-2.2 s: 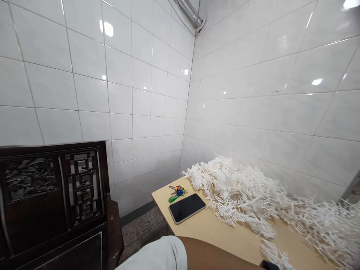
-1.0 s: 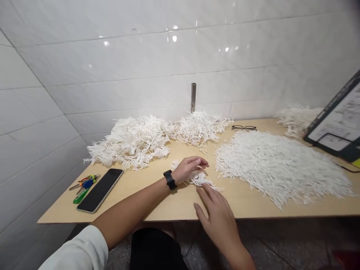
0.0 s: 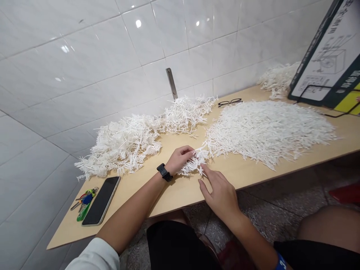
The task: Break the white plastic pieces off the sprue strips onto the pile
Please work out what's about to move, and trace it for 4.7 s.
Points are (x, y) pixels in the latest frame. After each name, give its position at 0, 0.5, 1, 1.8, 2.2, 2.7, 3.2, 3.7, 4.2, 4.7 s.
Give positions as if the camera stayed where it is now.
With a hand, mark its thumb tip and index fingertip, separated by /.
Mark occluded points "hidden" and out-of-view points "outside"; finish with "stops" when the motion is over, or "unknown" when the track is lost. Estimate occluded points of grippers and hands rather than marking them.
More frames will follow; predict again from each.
small bunch of white plastic sprue strips: (195, 164) (199, 168) (197, 171) (204, 180) (202, 171) (198, 173) (198, 166) (197, 169) (197, 169) (197, 175)
left hand: (197, 152)/(195, 155) (202, 158)/(200, 160) (199, 160)/(196, 163) (199, 159)/(193, 164) (195, 154)/(191, 160) (196, 156)/(191, 161) (195, 153)/(190, 159) (196, 155)/(190, 162) (194, 154)/(189, 160) (197, 159)/(193, 165)
right hand: (202, 180)/(201, 165) (200, 176)/(205, 180) (207, 180)/(211, 190) (219, 188)/(232, 198) unknown

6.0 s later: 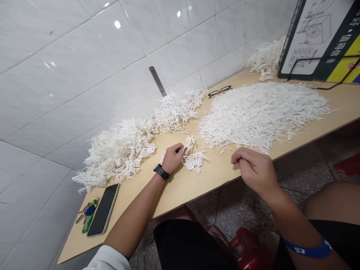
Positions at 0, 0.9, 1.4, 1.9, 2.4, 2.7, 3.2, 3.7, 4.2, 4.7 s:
small bunch of white plastic sprue strips: (194, 161) (196, 168) (193, 173) (194, 173) (190, 167) (189, 165) (193, 171) (194, 167) (193, 171) (197, 167)
left hand: (186, 148)/(182, 155) (192, 155)/(186, 161) (194, 156)/(188, 162) (190, 152)/(185, 159) (189, 153)/(185, 159) (187, 152)/(181, 158) (194, 156)/(189, 163) (192, 152)/(186, 159) stops
right hand: (241, 160)/(231, 164) (221, 162)/(212, 158) (201, 165)/(201, 168) (212, 173)/(217, 181) (219, 186)/(233, 191) (228, 157)/(218, 143) (202, 165)/(194, 159) (235, 156)/(221, 146) (197, 165)/(195, 152) unknown

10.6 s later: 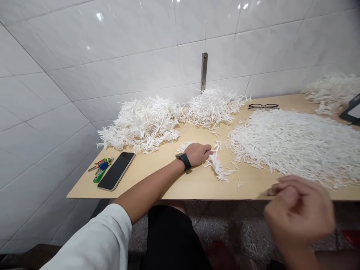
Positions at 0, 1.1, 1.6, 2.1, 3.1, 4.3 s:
small bunch of white plastic sprue strips: (218, 167) (214, 163) (211, 166) (218, 160) (210, 165) (207, 166)
right hand: (274, 184)/(264, 179) (224, 178)/(222, 174) (222, 188)/(228, 199) unknown

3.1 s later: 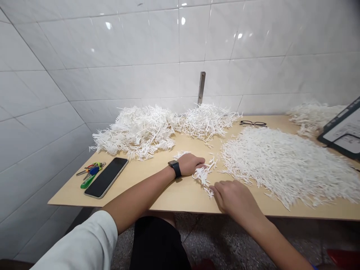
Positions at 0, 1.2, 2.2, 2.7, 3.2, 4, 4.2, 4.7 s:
small bunch of white plastic sprue strips: (202, 176) (200, 177) (203, 187) (199, 193) (202, 182) (204, 181) (206, 190) (210, 189)
right hand: (212, 187)/(217, 197) (205, 185)/(209, 193) (208, 208)/(213, 223) (199, 216)/(195, 231) (191, 250)/(188, 266) (212, 190)/(214, 197) (219, 199)/(223, 210) (233, 202)/(231, 211)

